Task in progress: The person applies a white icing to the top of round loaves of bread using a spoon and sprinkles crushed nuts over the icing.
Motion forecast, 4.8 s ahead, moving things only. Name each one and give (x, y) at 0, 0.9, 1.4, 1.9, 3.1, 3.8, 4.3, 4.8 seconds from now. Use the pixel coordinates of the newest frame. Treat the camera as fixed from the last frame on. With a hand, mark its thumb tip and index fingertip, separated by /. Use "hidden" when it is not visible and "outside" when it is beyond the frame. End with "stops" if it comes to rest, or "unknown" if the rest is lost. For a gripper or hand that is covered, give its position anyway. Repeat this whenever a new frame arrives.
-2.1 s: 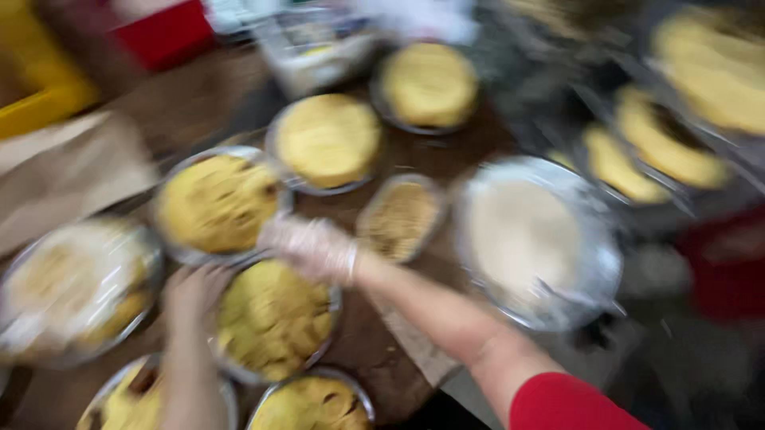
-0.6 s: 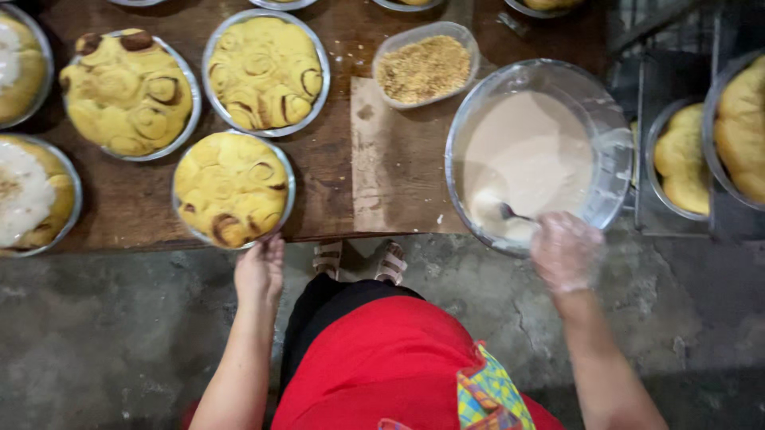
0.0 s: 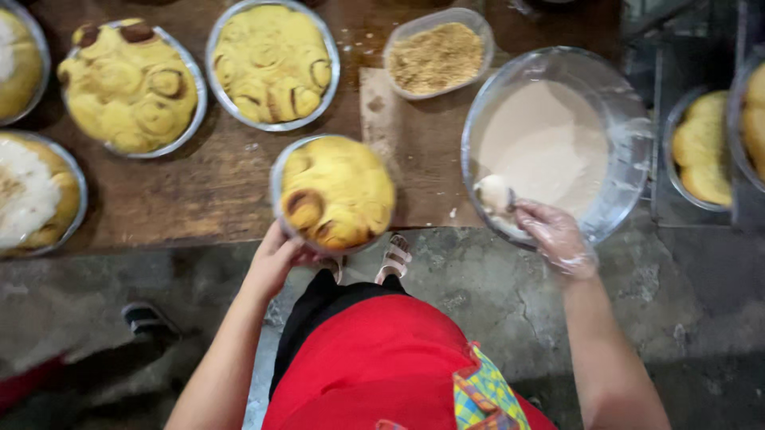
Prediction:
round swirl bread loaf in a metal pan: (333, 193) (378, 203) (373, 182) (372, 187) (387, 172) (372, 178) (374, 178) (376, 171)
metal spoon: (507, 203) (397, 181) (403, 174) (397, 173) (509, 200) (413, 195) (420, 202) (527, 198)
left hand: (301, 236)/(303, 218) (340, 221)/(341, 222) (330, 214)/(325, 206) (342, 220)/(344, 218) (338, 219)/(335, 209) (331, 203)/(333, 194) (330, 195)/(332, 190) (322, 188)/(322, 182)
right hand: (518, 217)/(511, 204) (429, 196)/(419, 185) (440, 197)/(428, 186) (421, 193)/(415, 185) (527, 212)/(523, 198) (439, 210)/(422, 189) (443, 215)/(427, 200) (540, 213)/(532, 201)

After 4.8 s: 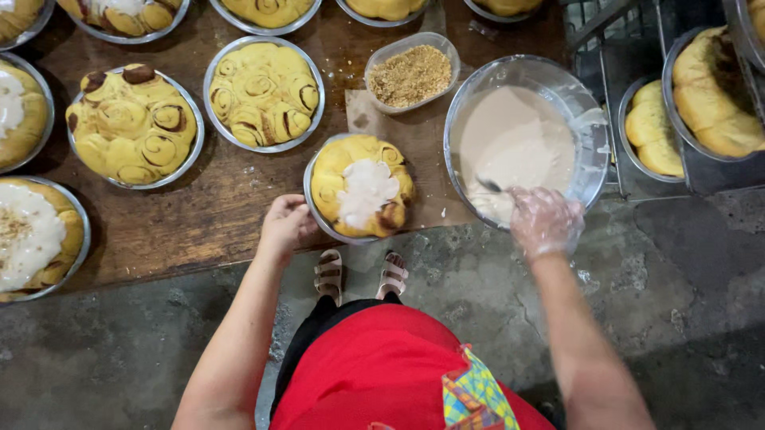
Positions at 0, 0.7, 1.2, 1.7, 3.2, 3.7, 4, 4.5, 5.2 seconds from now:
round swirl bread loaf in a metal pan: (359, 188) (361, 176) (355, 179) (358, 186) (369, 175) (374, 172) (375, 175) (363, 177) (374, 175)
metal spoon: (498, 190) (387, 198) (381, 208) (405, 206) (400, 193) (407, 170) (436, 178) (478, 190) (401, 193)
left hand: (309, 208)/(309, 203) (354, 219)/(347, 200) (360, 218)/(355, 206) (355, 220)/(348, 207) (358, 218)/(355, 198) (360, 211)/(359, 191) (348, 208)/(350, 190) (351, 228)/(345, 221) (362, 210)/(357, 194)
right hand: (514, 203)/(505, 194) (421, 213)/(408, 199) (409, 229)/(394, 209) (439, 217)/(417, 202) (421, 200)/(405, 184) (433, 195)/(417, 174) (454, 221)/(448, 214) (490, 205)/(481, 194) (426, 209)/(407, 193)

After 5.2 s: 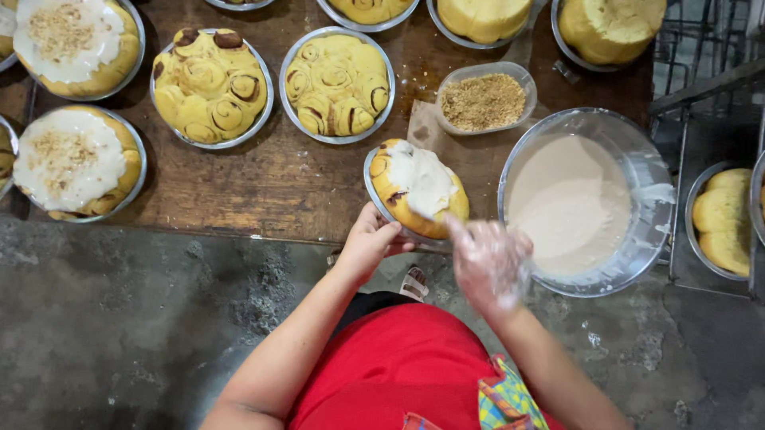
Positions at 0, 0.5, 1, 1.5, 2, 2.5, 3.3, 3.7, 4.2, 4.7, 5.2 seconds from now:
round swirl bread loaf in a metal pan: (416, 190) (405, 198) (406, 195) (414, 195) (401, 198) (400, 184) (406, 180) (404, 186) (411, 185) stops
metal spoon: (445, 217) (480, 217) (506, 237) (443, 200) (548, 235) (494, 221) (437, 214) (516, 239) (433, 200) (436, 209) (448, 206)
left hand: (398, 223)/(397, 205) (369, 221)/(369, 210) (385, 245)/(385, 236) (396, 230)/(398, 216) (362, 220)/(364, 212) (382, 234)/(382, 225) (398, 220)/(399, 206) (359, 222)/(357, 215) (396, 232)/(397, 220) (403, 229)/(404, 215) (408, 222)/(408, 211)
right hand: (465, 240)/(450, 219) (515, 247)/(506, 236) (526, 255)/(520, 239) (470, 217)/(460, 209) (566, 254)/(555, 238) (518, 239)/(512, 225) (452, 236)/(443, 215) (534, 254)/(529, 239) (465, 220)/(455, 206) (454, 228)/(440, 210) (464, 232)/(454, 208)

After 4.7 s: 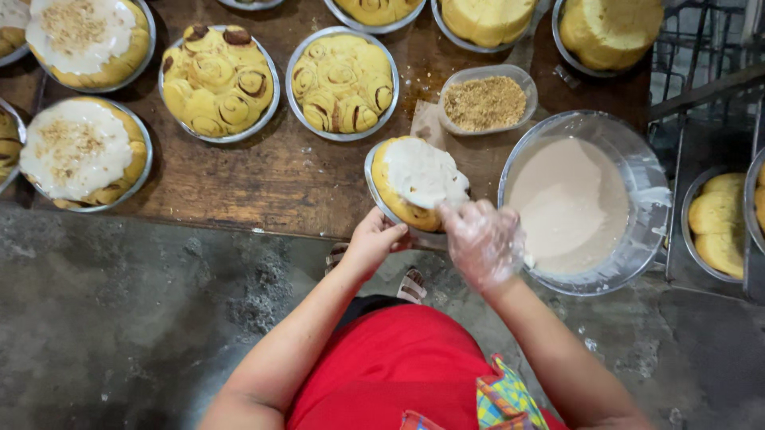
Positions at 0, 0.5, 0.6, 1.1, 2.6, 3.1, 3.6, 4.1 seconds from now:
round swirl bread loaf in a metal pan: (417, 184) (416, 180) (415, 182) (401, 196) (384, 197) (388, 203) (372, 184) (415, 157)
metal spoon: (440, 205) (452, 204) (445, 213) (418, 223) (590, 250) (581, 250) (571, 249) (559, 248)
left hand: (404, 227)/(405, 214) (410, 220)/(410, 209) (409, 221)/(409, 210) (363, 219)/(366, 208) (341, 222)/(343, 223) (349, 228)/(356, 218) (331, 225)/(335, 214) (371, 192)/(379, 180)
right hand: (456, 226)/(443, 208) (466, 231)/(456, 206) (461, 238)/(448, 215) (444, 234)/(426, 225) (608, 266)/(616, 277) (527, 163)/(520, 147) (478, 118)/(478, 113) (467, 101)/(462, 94)

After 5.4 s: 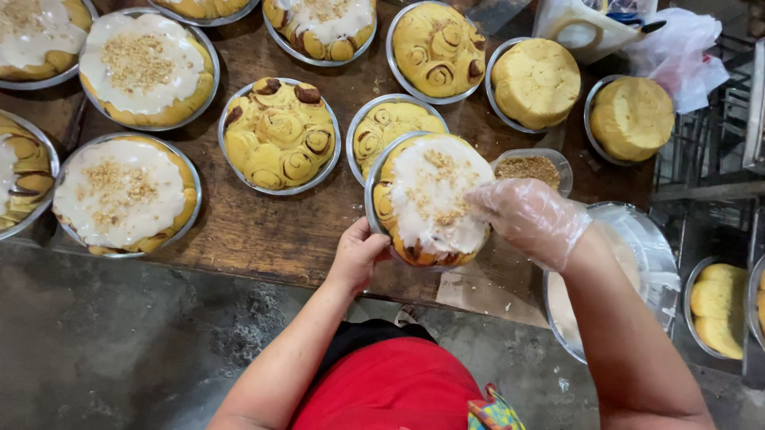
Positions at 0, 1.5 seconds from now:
round swirl bread loaf in a metal pan: (430, 199) (354, 244)
left hand: (385, 237)/(391, 222) (320, 302)/(317, 276)
right hand: (483, 212)/(468, 201) (414, 196)/(395, 186)

